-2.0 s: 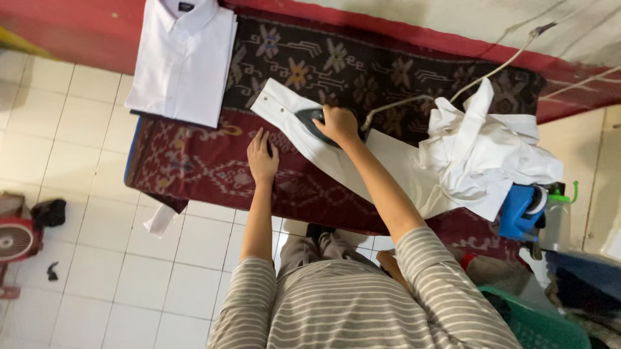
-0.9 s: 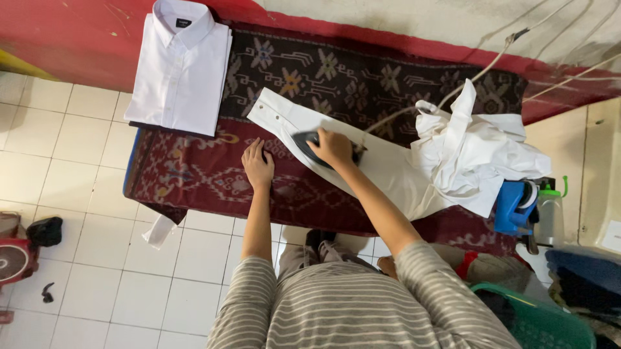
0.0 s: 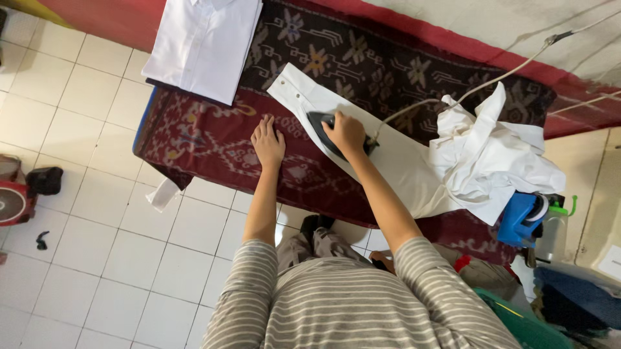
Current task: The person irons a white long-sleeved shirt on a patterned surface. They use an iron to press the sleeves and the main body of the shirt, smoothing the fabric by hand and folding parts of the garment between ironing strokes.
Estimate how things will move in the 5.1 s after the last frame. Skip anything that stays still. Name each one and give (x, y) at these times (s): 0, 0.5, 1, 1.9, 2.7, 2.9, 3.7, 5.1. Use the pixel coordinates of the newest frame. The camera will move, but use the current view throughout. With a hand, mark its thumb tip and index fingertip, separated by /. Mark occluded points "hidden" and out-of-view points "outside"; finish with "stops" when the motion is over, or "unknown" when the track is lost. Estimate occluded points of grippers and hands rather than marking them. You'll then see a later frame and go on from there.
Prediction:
black corded clothes iron: (335, 134) (343, 146) (326, 130) (318, 89) (352, 125) (359, 133) (289, 109) (429, 135)
left hand: (278, 130)/(271, 116) (278, 132)/(271, 117) (278, 132)/(272, 118) (274, 131)/(267, 117) (273, 132)/(268, 120) (274, 133)/(268, 121) (265, 135)/(258, 120) (343, 129)/(345, 118)
right hand: (324, 123)/(340, 126) (333, 132)/(348, 130) (314, 119)/(329, 121) (311, 85)/(327, 83) (348, 117)/(364, 122) (353, 125)/(369, 129) (281, 103)/(296, 101) (412, 117)/(422, 130)

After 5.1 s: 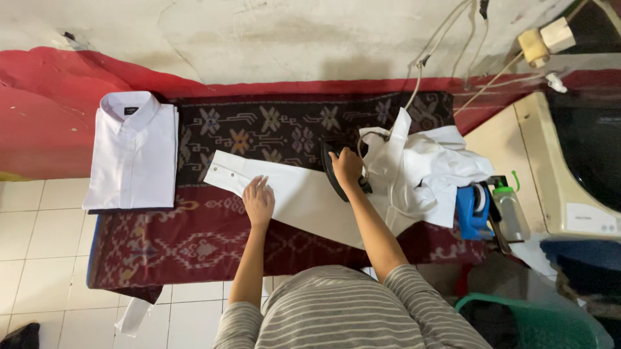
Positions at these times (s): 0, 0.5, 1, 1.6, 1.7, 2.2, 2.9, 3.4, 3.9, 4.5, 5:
black corded clothes iron: (339, 169) (327, 100) (328, 109) stops
white long-sleeved shirt: (400, 184) (400, 184) (400, 184) (380, 179) (379, 180) (379, 175) (365, 162) (370, 164) (362, 169) (357, 169) (351, 183)
left hand: (268, 189)/(265, 178) (269, 190)/(268, 181) (268, 189)/(267, 183) (290, 214)/(292, 209) (297, 222)/(298, 216) (316, 237)/(317, 231) (326, 207)/(322, 202) (338, 208)/(320, 192) (297, 205)/(297, 194) (333, 208)/(331, 211) (316, 209)/(310, 209)
right hand: (329, 154)/(343, 162) (328, 118)/(334, 114) (324, 124)/(332, 120) (341, 214)/(348, 200) (345, 231)/(352, 211) (374, 229)/(369, 224) (357, 217)/(376, 199) (318, 231)/(317, 222) (381, 204)/(376, 186) (359, 209)/(360, 206) (362, 191)/(376, 179)

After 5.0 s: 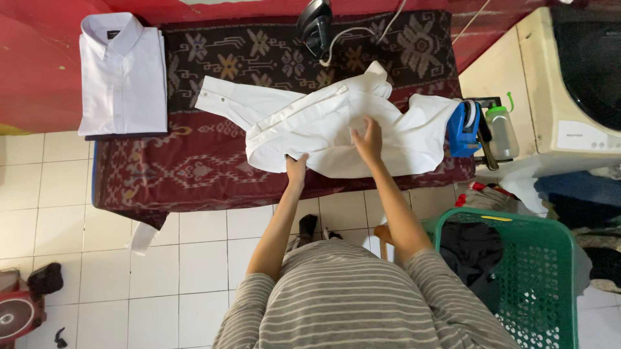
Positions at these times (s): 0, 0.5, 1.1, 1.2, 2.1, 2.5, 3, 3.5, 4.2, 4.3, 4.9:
white long-sleeved shirt: (344, 128) (340, 126) (338, 128) (333, 128) (335, 129) (334, 133) (336, 134) (328, 130) (293, 135) (296, 139) (281, 144)
left hand: (306, 150)/(301, 151) (283, 145)/(271, 137) (287, 163)/(286, 159) (276, 157)/(267, 154) (303, 155)/(302, 155) (296, 148)/(292, 150) (311, 148)/(299, 135) (284, 125)/(282, 122) (179, 117)/(177, 117) (184, 117)/(181, 118) (192, 117)/(194, 115)
right hand: (352, 127)/(365, 113) (341, 130)/(353, 112) (343, 129)/(343, 114) (339, 137)/(342, 125) (362, 155)/(365, 146) (358, 191)/(366, 184) (365, 135)/(369, 131) (364, 139)/(367, 132) (352, 119)/(354, 115) (351, 113)/(354, 110) (316, 117)/(320, 113)

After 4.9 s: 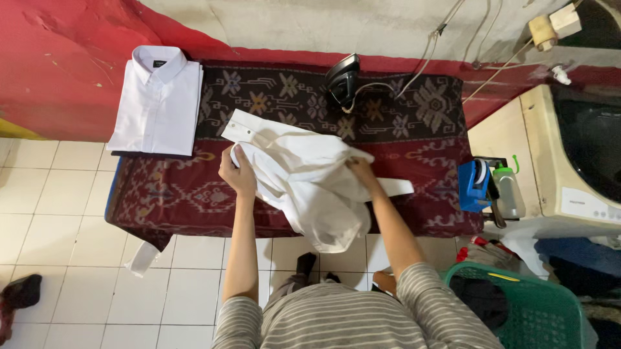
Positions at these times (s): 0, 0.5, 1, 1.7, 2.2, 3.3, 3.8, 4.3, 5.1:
white long-sleeved shirt: (309, 179) (273, 188) (281, 185) (298, 174) (312, 152) (297, 156) (289, 162) (303, 166) (298, 161)
left hand: (237, 146)/(238, 144) (243, 142)/(241, 141) (223, 135)/(220, 137) (249, 119)/(246, 122) (272, 109)/(267, 110) (328, 169)/(322, 153) (322, 159)/(321, 158) (308, 131)/(306, 127) (291, 125)/(288, 112)
right hand: (342, 157)/(345, 153) (293, 188)/(291, 184) (394, 155)/(395, 154) (413, 197)/(415, 191) (455, 149)/(460, 146) (326, 165)/(321, 156) (289, 177)/(281, 180) (410, 141)/(412, 135) (412, 138)/(420, 129)

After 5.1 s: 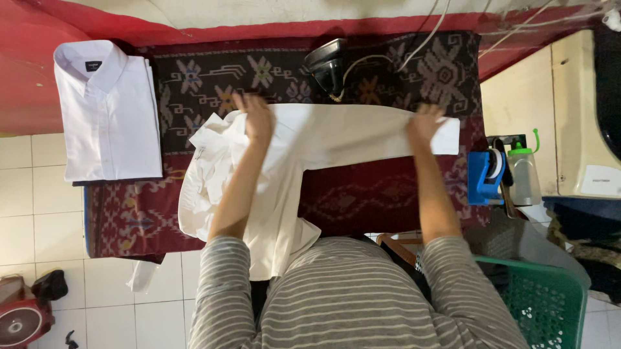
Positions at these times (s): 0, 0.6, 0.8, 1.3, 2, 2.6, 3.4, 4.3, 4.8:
white long-sleeved shirt: (272, 170) (266, 170) (266, 170) (266, 170) (266, 170) (266, 170) (263, 168) stops
left hand: (265, 111)/(259, 95) (313, 164)/(290, 124) (322, 177)/(318, 136) (306, 162)/(317, 139) (311, 159)/(324, 147) (318, 170)/(303, 124) (363, 147)/(360, 142) (356, 139)/(366, 125) (355, 113)/(357, 107)
right hand: (407, 115)/(417, 103) (402, 144)/(418, 124) (410, 157)/(407, 134) (420, 147)/(408, 129) (390, 156)/(381, 141) (372, 151)/(383, 126) (383, 149)/(376, 137) (378, 164)/(365, 146) (372, 179)/(363, 160)

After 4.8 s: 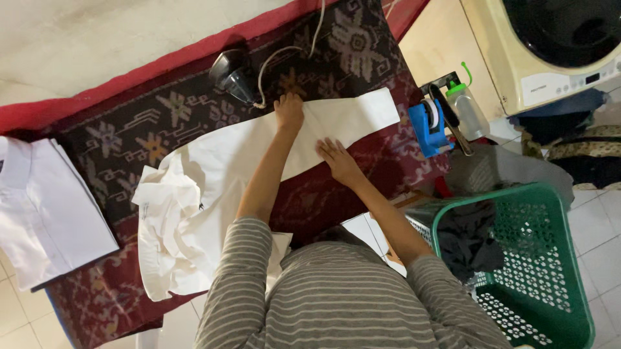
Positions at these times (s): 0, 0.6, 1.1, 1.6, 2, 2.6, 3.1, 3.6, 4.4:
black corded clothes iron: (234, 77) (234, 77) (234, 77) (234, 77) (234, 77) (234, 77) (222, 124) (223, 153) (227, 165)
left hand: (297, 104)/(296, 98) (337, 109)/(334, 103) (309, 151)/(293, 125) (291, 156)/(276, 129) (263, 149)/(240, 128) (248, 152)/(219, 134) (235, 157)/(204, 144) (225, 155)/(200, 143) (214, 150)/(201, 144)
right hand: (335, 160)/(319, 146) (347, 138)/(347, 139) (320, 153)/(321, 155) (292, 163)/(291, 169) (296, 134)/(293, 113) (264, 97)/(269, 70) (238, 111)/(253, 103) (223, 129)/(236, 122) (225, 136)/(235, 127)

